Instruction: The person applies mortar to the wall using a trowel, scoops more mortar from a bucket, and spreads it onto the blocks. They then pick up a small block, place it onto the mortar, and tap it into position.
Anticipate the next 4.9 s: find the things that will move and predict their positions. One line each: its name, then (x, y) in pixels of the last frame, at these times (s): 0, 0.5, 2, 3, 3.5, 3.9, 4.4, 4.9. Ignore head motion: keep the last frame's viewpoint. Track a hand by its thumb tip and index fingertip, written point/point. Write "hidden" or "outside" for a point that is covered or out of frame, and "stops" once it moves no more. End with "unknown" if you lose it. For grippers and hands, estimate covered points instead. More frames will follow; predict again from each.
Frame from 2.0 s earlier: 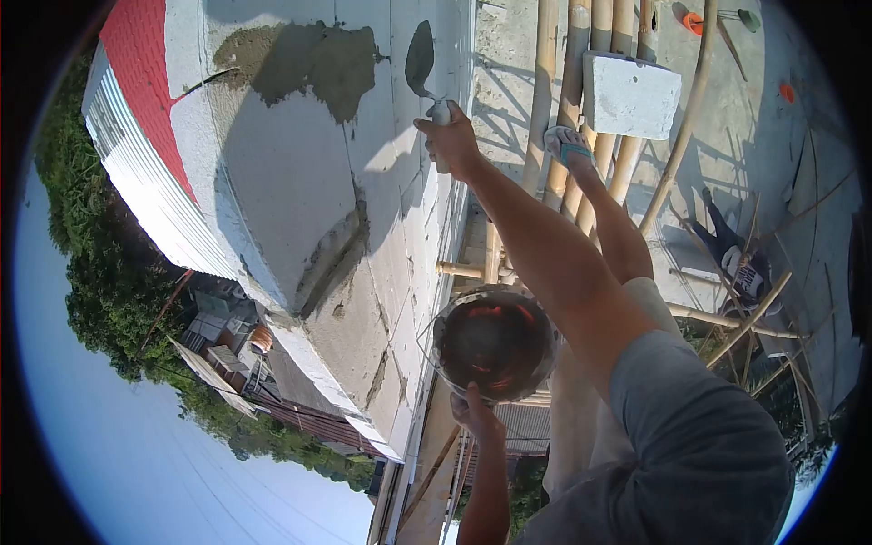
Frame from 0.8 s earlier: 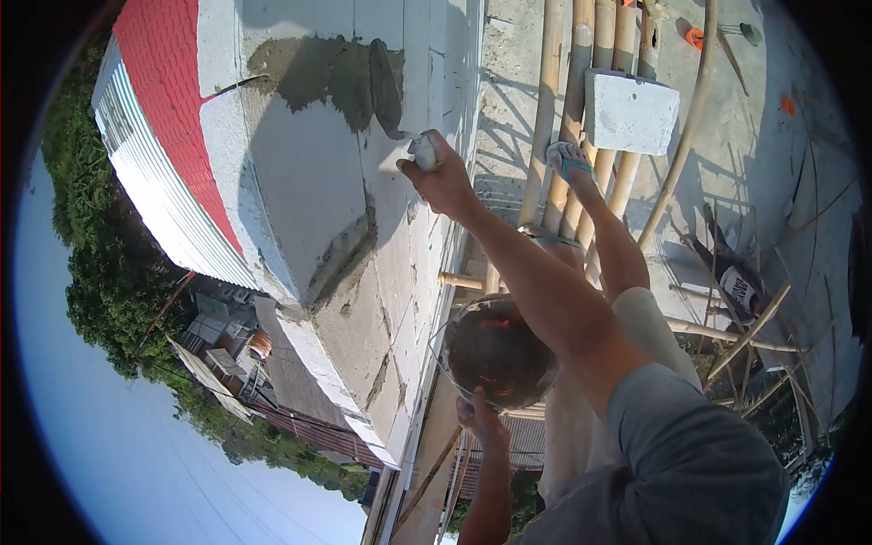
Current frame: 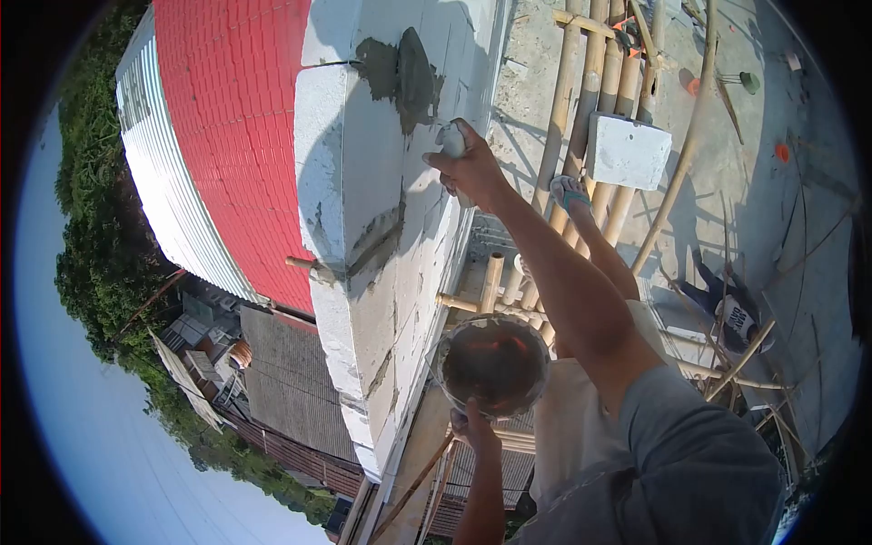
steel trowel with wooden handle: (418, 98) (462, 164) (522, 278) (663, 287) (656, 244) (562, 185) (479, 298) (396, 524)
orange mortar-caked bucket: (493, 365) (488, 376) (474, 416) (433, 436) (473, 448) (545, 446) (578, 451) (453, 543)
left hand: (472, 398)/(471, 401) (470, 407)/(466, 406) (465, 442)/(473, 441) (433, 456)/(441, 450) (472, 467)/(482, 467) (547, 466)/(563, 459) (583, 476)/(596, 466) outside
right hand: (425, 155)/(438, 137) (454, 218)/(465, 208) (555, 305)/(568, 286) (660, 288)/(661, 312) (659, 263)/(659, 257) (603, 213)/(612, 192) (513, 297)/(493, 259) outside/(396, 518)

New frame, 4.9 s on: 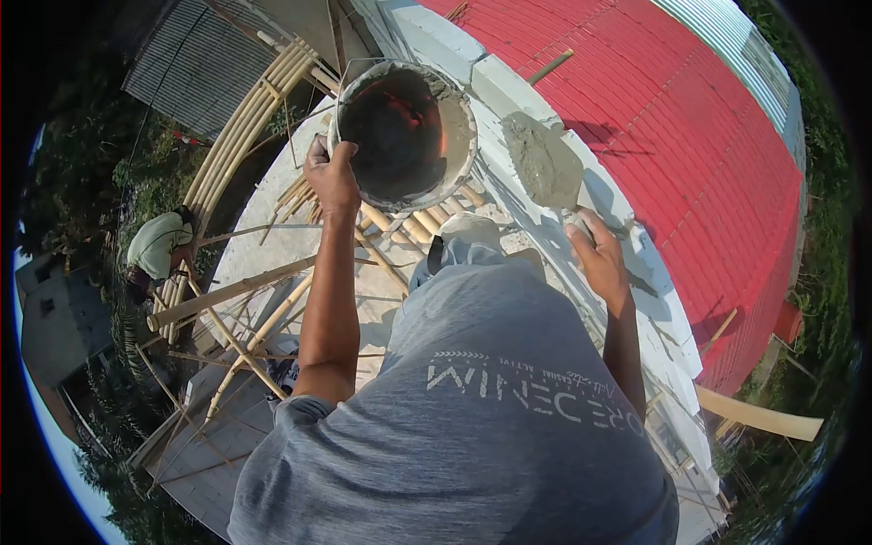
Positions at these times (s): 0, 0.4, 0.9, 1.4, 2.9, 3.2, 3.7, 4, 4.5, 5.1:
steel trowel with wooden handle: (552, 180) (534, 147) (506, 131) (542, 131) (493, 143) (509, 173) (506, 208) (527, 191) (541, 171) (529, 173)
orange mortar-caked bucket: (401, 136) (483, 118) (500, 108) (535, 133) (500, 75) (478, 140) (452, 192) (462, 198) (468, 201) (469, 205)
left hand: (348, 140)/(344, 138) (422, 104)/(412, 111) (392, 64)/(427, 67) (470, 88)/(458, 124) (426, 57)/(434, 94) (402, 139)/(422, 158) (417, 198)/(430, 212) (436, 206)/(445, 218) (444, 206)/(452, 216) (444, 209)/(452, 219)
right hand: (571, 226)/(575, 208) (554, 164)/(541, 165) (528, 185)/(532, 163) (565, 192)/(566, 166) (518, 198)/(526, 172) (523, 220)/(529, 201) (507, 231)/(511, 221) (523, 213)/(528, 212) (544, 195)/(544, 201) (522, 187)/(523, 191)

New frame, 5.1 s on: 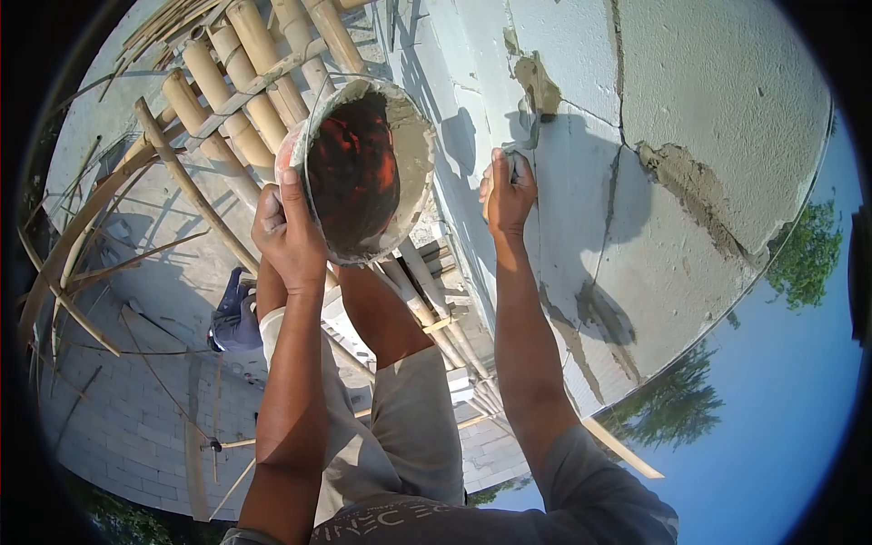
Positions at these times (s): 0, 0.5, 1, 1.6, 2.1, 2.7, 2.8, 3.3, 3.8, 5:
steel trowel with wooden handle: (529, 132) (611, 190) (589, 229) (635, 229) (615, 274) (510, 121) (506, 85) (494, 6) (755, 22) hidden
orange mortar-caked bucket: (361, 170) (367, 171) (363, 171) (366, 168) (369, 168) (360, 170) (353, 167) (350, 159) (295, 188) hidden
left hand: (286, 171)/(305, 199) (293, 163)/(314, 167) (290, 168)/(309, 178) (293, 163)/(313, 173) (296, 165)/(315, 177) (299, 163)/(316, 186) (295, 162)/(309, 192) (294, 158)/(302, 196) (235, 192)/(250, 230) unknown
right hand: (497, 151)/(493, 157) (570, 226)/(558, 225) (541, 269)/(544, 258) (551, 254)/(567, 237) (552, 311)/(566, 294) (491, 186)/(518, 168) (484, 133)/(507, 125) (461, 46)/(493, 41) (639, 47)/(656, 38) unknown

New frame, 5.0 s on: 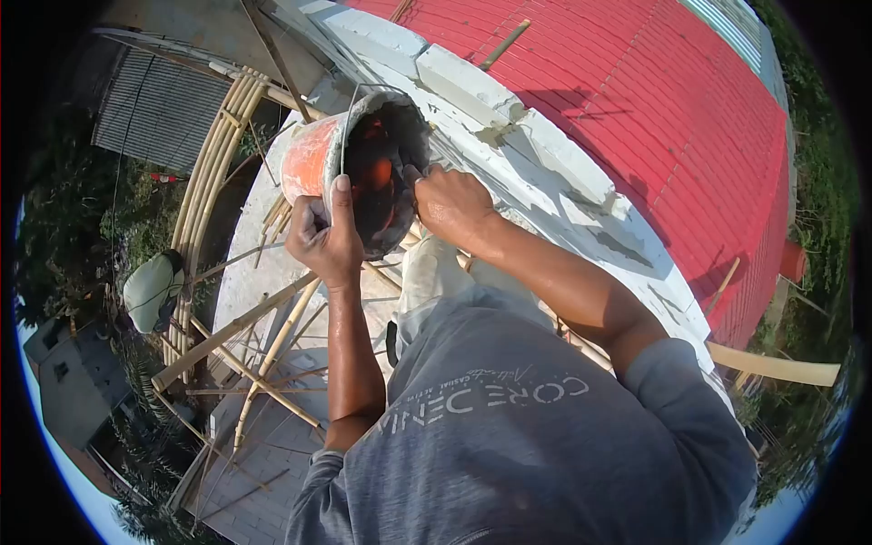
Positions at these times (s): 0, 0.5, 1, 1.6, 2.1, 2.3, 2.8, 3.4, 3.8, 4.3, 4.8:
steel trowel with wooden handle: (406, 177) (421, 221) (406, 181) (442, 141) (404, 190) (413, 180) (441, 154) (446, 114) (440, 128) (447, 114) (460, 120)
orange mortar-caked bucket: (360, 172) (385, 184) (341, 134) (331, 145) (365, 138) (358, 163) (379, 199) (402, 191) stops
left hand: (338, 177)/(332, 219) (309, 173)/(292, 216) (243, 162)/(266, 203) (269, 172)/(273, 222) (285, 176)/(308, 210) (301, 201)/(321, 224) (358, 210)/(368, 223) (382, 202)/(390, 211) stops
right hand: (431, 195)/(436, 193) (435, 208)/(438, 233) (454, 230)/(447, 199) (500, 169)/(497, 138) (448, 234)/(456, 203) (451, 219)/(458, 201) (447, 178)/(453, 171) (452, 132)/(457, 137) (439, 146)/(445, 141) (445, 138)/(452, 135) (465, 140)/(469, 144)

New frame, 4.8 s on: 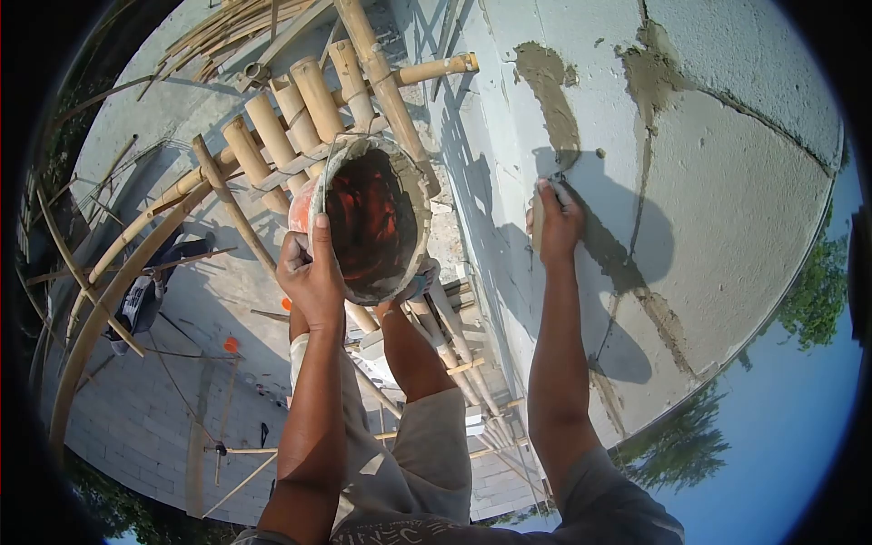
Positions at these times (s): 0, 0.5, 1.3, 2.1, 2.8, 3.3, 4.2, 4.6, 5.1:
steel trowel with wooden handle: (563, 136) (527, 104) (569, 184) (572, 196) (534, 200) (575, 209) (549, 196) (570, 251) (566, 310)
orange mortar-caked bucket: (365, 218) (369, 227) (377, 233) (384, 235) (382, 236) (378, 235) (383, 237) (382, 238) (380, 254)
left hand: (318, 215)/(317, 253) (321, 221)/(319, 259) (335, 226)/(332, 266) (343, 229)/(337, 266) (344, 226)/(337, 266) (343, 227)/(338, 260) (343, 225)/(339, 262) (339, 227)/(335, 262) (338, 241)/(335, 271)
right hand: (543, 179)/(538, 183) (496, 135)/(507, 136) (537, 218)/(537, 224) (525, 214)/(532, 216) (510, 230)/(527, 226) (522, 231)/(543, 226) (518, 222)/(529, 223) (526, 274)/(536, 272) (538, 334)/(537, 332)

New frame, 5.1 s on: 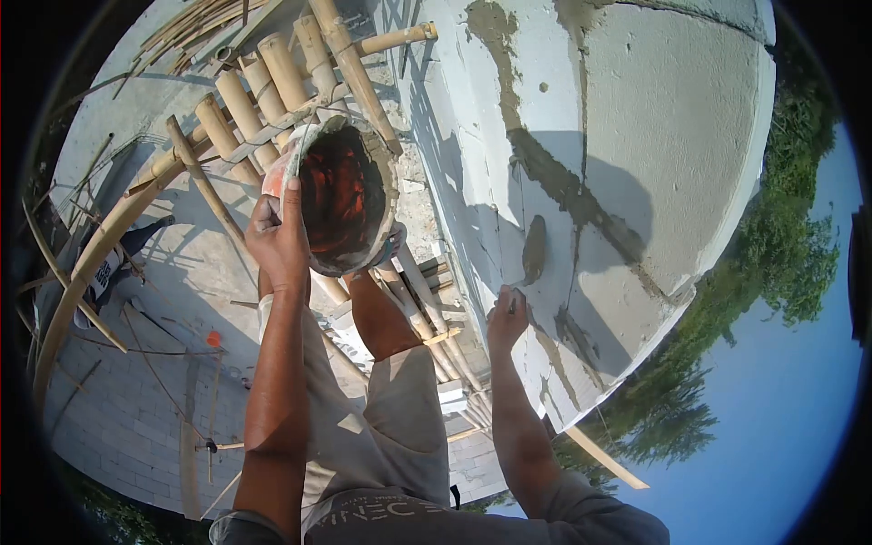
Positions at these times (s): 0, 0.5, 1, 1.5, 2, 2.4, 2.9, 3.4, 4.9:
steel trowel with wooden handle: (533, 262) (488, 351) outside hidden hidden hidden hidden hidden hidden
orange mortar-caked bucket: (334, 195) (220, 367) hidden hidden hidden hidden hidden hidden hidden
left hand: (293, 184)/(291, 214) (279, 409)/(235, 414) unknown
right hand: (505, 286)/(504, 286) (473, 389)/(493, 369) outside unknown

